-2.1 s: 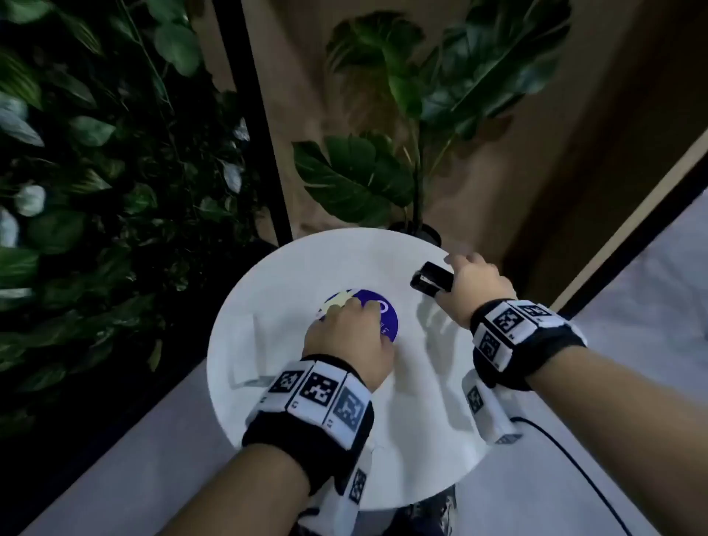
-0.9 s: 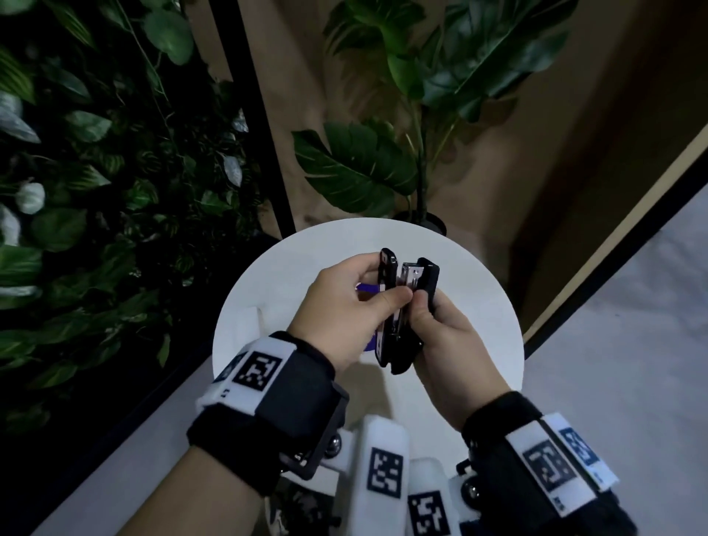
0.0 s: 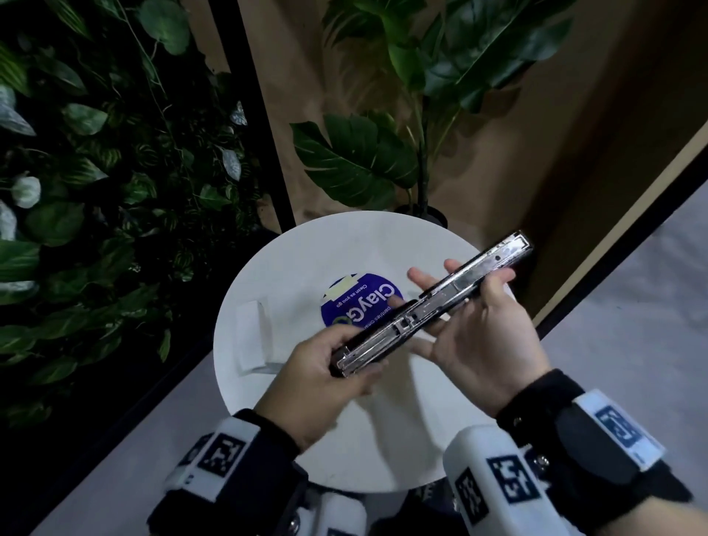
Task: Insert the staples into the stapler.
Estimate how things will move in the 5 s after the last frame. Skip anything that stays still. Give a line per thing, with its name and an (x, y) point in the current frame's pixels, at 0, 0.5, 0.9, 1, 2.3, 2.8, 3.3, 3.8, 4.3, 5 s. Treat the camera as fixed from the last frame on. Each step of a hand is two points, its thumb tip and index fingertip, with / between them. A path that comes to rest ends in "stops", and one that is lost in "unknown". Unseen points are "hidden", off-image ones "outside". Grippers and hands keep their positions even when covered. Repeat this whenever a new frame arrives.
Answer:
black stapler: (429, 305) (419, 322) (403, 319) (399, 320) (385, 315) (386, 314) (384, 312) (381, 310) (381, 305) (382, 298)
silver strip of staples: (264, 368) (264, 368) (275, 369) (278, 369) (356, 341) (353, 325) (356, 324) (350, 320) (351, 320) (349, 314)
left hand: (387, 370)/(385, 342) (404, 407)/(392, 367) (286, 372)/(302, 356) (269, 361)/(287, 340) (370, 350)/(365, 332) (366, 335)/(360, 326) (367, 333)/(363, 320) (357, 324)/(361, 312) stops
right hand: (500, 259)/(437, 259) (480, 264)/(408, 290) (430, 259)/(391, 292) (422, 262)/(386, 294) (405, 275)/(376, 292) (409, 270)/(377, 287) (405, 267)/(372, 288) (402, 266)/(371, 286) (404, 261)/(372, 280) (405, 256)/(372, 272)

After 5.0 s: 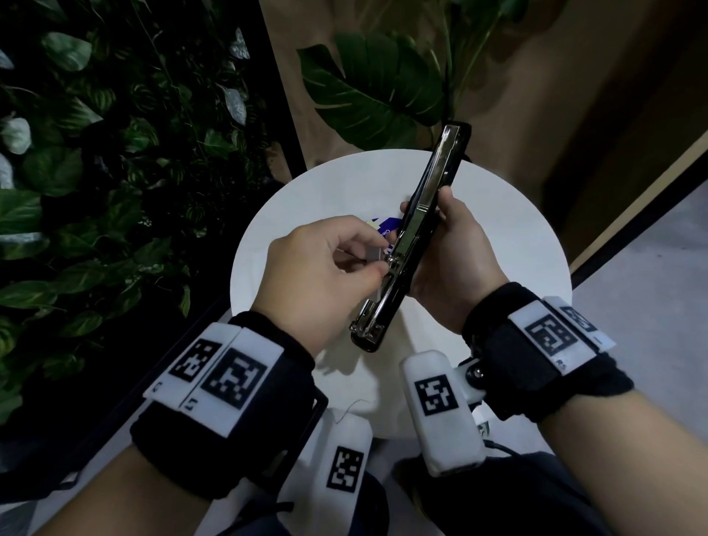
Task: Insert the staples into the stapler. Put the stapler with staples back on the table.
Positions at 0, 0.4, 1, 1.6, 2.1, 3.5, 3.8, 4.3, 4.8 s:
black stapler: (410, 238) (411, 236) (414, 239) (415, 237) (410, 237) (421, 217) (414, 226) (351, 261) (361, 276)
silver strip of staples: (375, 254) (374, 256) (376, 298) (369, 298) (370, 289) hidden hidden hidden hidden
left hand: (386, 266)/(395, 250) (383, 265)/(400, 237) (386, 321)/(389, 286) (370, 295)/(399, 269) (371, 295)/(384, 272) (409, 335)/(414, 256) (381, 301)/(352, 256) (356, 283)/(350, 271) (367, 309)/(363, 234)
right hand: (438, 187)/(400, 208) (437, 187)/(400, 211) (440, 192)/(399, 213) (440, 189)/(398, 212) (437, 189)/(399, 209) (454, 165)/(406, 194) (445, 176)/(404, 203) (343, 310)/(345, 250) (338, 309)/(338, 259)

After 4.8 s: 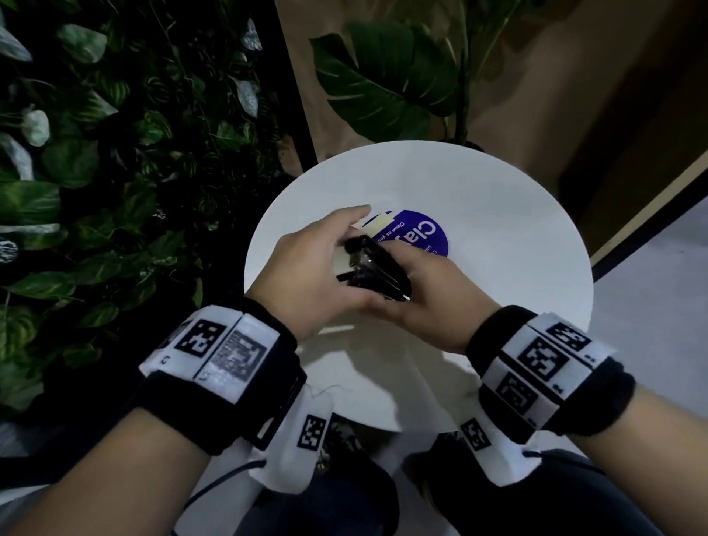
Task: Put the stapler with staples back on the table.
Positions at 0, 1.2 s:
black stapler: (377, 269) (479, 180)
left hand: (383, 302)/(380, 226) (426, 221)/(427, 177)
right hand: (354, 301)/(354, 251) (478, 205)/(485, 165)

